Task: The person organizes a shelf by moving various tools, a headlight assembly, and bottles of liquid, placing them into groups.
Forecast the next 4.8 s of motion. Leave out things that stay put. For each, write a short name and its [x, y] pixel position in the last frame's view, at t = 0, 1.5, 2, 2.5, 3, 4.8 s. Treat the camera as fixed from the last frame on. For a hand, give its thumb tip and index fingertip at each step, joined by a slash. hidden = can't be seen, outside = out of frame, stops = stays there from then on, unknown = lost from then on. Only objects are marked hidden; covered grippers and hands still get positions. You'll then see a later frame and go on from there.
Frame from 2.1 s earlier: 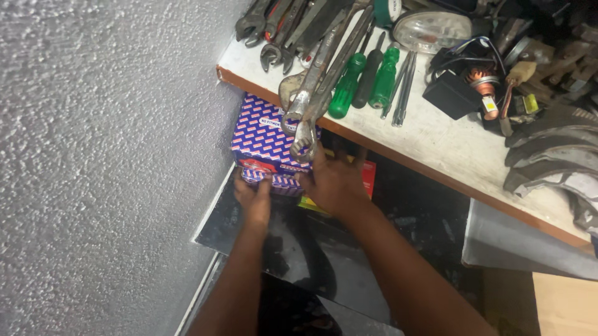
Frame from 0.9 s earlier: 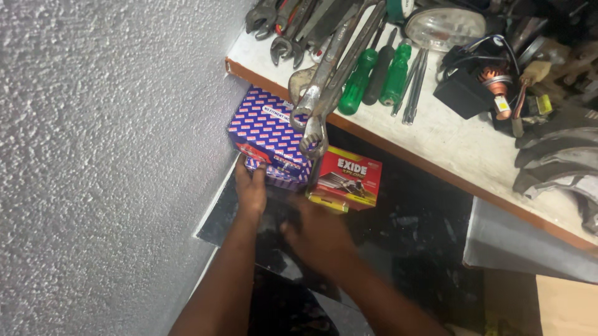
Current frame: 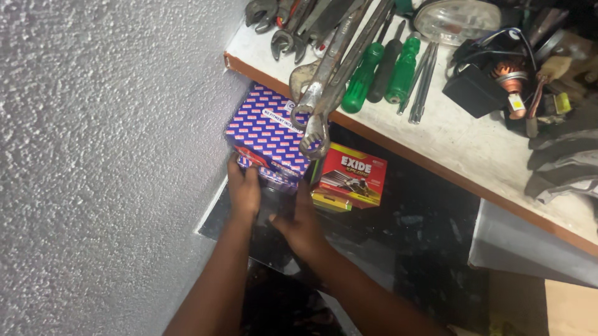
purple patterned box: [270, 135] [280, 154] [271, 155] stops
red and yellow Exide box: [349, 177] [346, 198] [343, 192] [346, 193] [357, 209] [357, 209]
left hand: [254, 162]/[238, 149] [288, 205]/[250, 180] [315, 213]/[323, 209] [306, 227]/[295, 213] [314, 232]/[306, 213] unknown
right hand: [272, 218]/[298, 173] [374, 190]/[387, 178] [376, 192]/[378, 182] [383, 197]/[358, 190] [405, 242]/[417, 216] unknown

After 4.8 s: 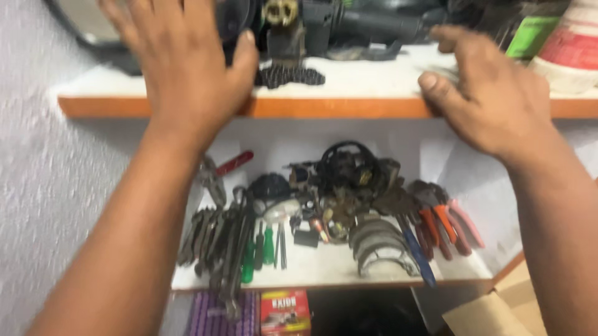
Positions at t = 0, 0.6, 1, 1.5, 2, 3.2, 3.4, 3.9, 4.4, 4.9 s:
left hand: [246, 50]/outside [241, 57]/outside [246, 64]/outside [218, 45]/outside [191, 34]/outside [165, 31]/outside [184, 5]/outside [388, 37]/outside [369, 57]/outside [371, 56]/outside
right hand: [427, 79]/[441, 38] [415, 78]/[420, 74] [402, 69]/[420, 55] [340, 55]/outside [344, 38]/[342, 2] [386, 56]/[387, 30] [384, 56]/[386, 26] [419, 14]/[420, 2] outside outside

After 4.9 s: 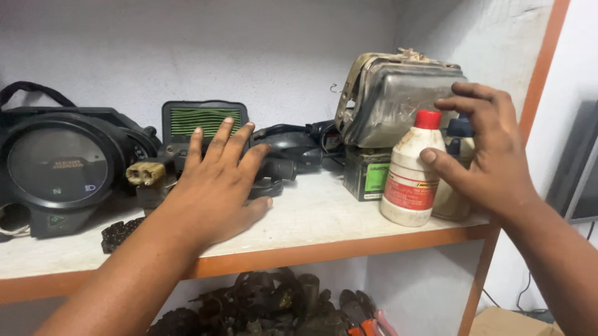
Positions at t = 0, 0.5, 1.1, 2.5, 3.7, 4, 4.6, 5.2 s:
headlight assembly: [400, 101] [400, 101] [400, 101] [388, 78] [294, 160] [302, 159] [308, 160] [305, 125]
left hand: [266, 199]/[263, 140] [316, 167]/[305, 93] [436, 90]/[398, 26] [390, 66]/[341, 39] [283, 168]/[240, 113] [292, 177]/[249, 113] [293, 188]/[250, 108] [295, 144]/[250, 94]
right hand: [425, 151]/[445, 100] [478, 121]/[487, 84] [468, 124]/[473, 91] [483, 118]/[485, 97] [488, 116]/[491, 96] [493, 109]/[495, 89] [494, 108]/[491, 91] [493, 118]/[494, 100]

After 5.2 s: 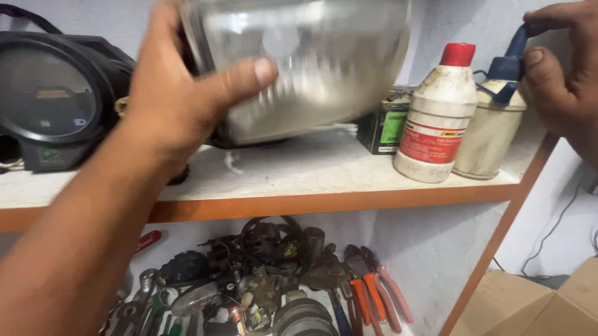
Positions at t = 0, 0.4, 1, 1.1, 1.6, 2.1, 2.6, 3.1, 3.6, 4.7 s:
headlight assembly: [297, 63] [411, 15] [403, 27] [404, 24] [417, 23] [425, 28] [422, 29] [428, 33] [415, 30] [416, 27]
left hand: [276, 82]/[226, 20] outside [415, 10]/outside [416, 8]/outside [425, 8]/outside [426, 28]/outside [424, 22]/outside [425, 32]/outside [411, 20]/outside [407, 18]/outside
right hand: [540, 56]/[545, 31] [550, 62]/[548, 39] [518, 63]/[530, 15] [513, 76]/[526, 19] [526, 73]/[519, 20] [516, 93]/[517, 20] [500, 98]/[513, 21] [483, 105]/[512, 34] [497, 98]/[525, 36] [503, 90]/[514, 19]

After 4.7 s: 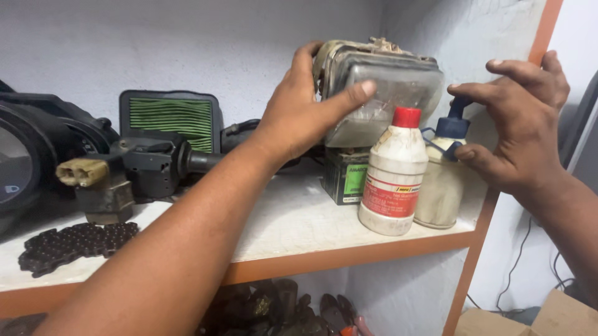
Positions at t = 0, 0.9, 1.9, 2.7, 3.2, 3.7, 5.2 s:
white bottle with red cap: [393, 174] [393, 174] [406, 170] [224, 178] [220, 177] [225, 175] [228, 163]
cream bottle with blue nozzle: [442, 174] [442, 174] [460, 175] [308, 191] [287, 174] [286, 174] [292, 164]
left hand: [370, 91]/[318, 44] [373, 147]/[324, 52] [428, 228]/[366, 209] [244, 230]/[190, 185] [244, 229]/[182, 197] [231, 237]/[175, 185] [215, 259]/[170, 231]
right hand: [451, 150]/[456, 92] [483, 154]/[481, 85] [436, 182]/[507, 129] [299, 206]/[348, 140] [268, 216]/[319, 141] [271, 218]/[320, 150] [271, 262]/[294, 235]

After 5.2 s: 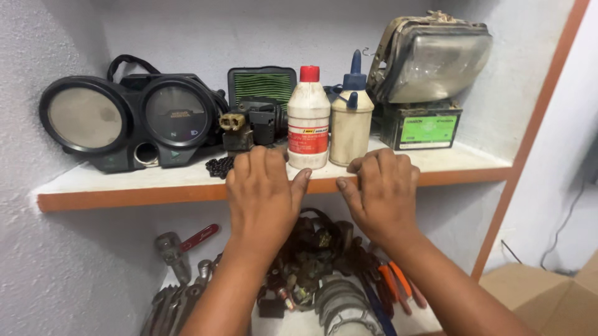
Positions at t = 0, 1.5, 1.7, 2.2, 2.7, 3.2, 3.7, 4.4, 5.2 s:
left hand: [307, 174]/[282, 154] [290, 218]/[279, 183] [288, 228]/[279, 190] outside/[203, 308] outside outside outside outside unknown
right hand: [339, 181]/[355, 165] [358, 219]/[366, 177] [356, 232]/[366, 183] outside/[362, 270] outside outside outside outside outside

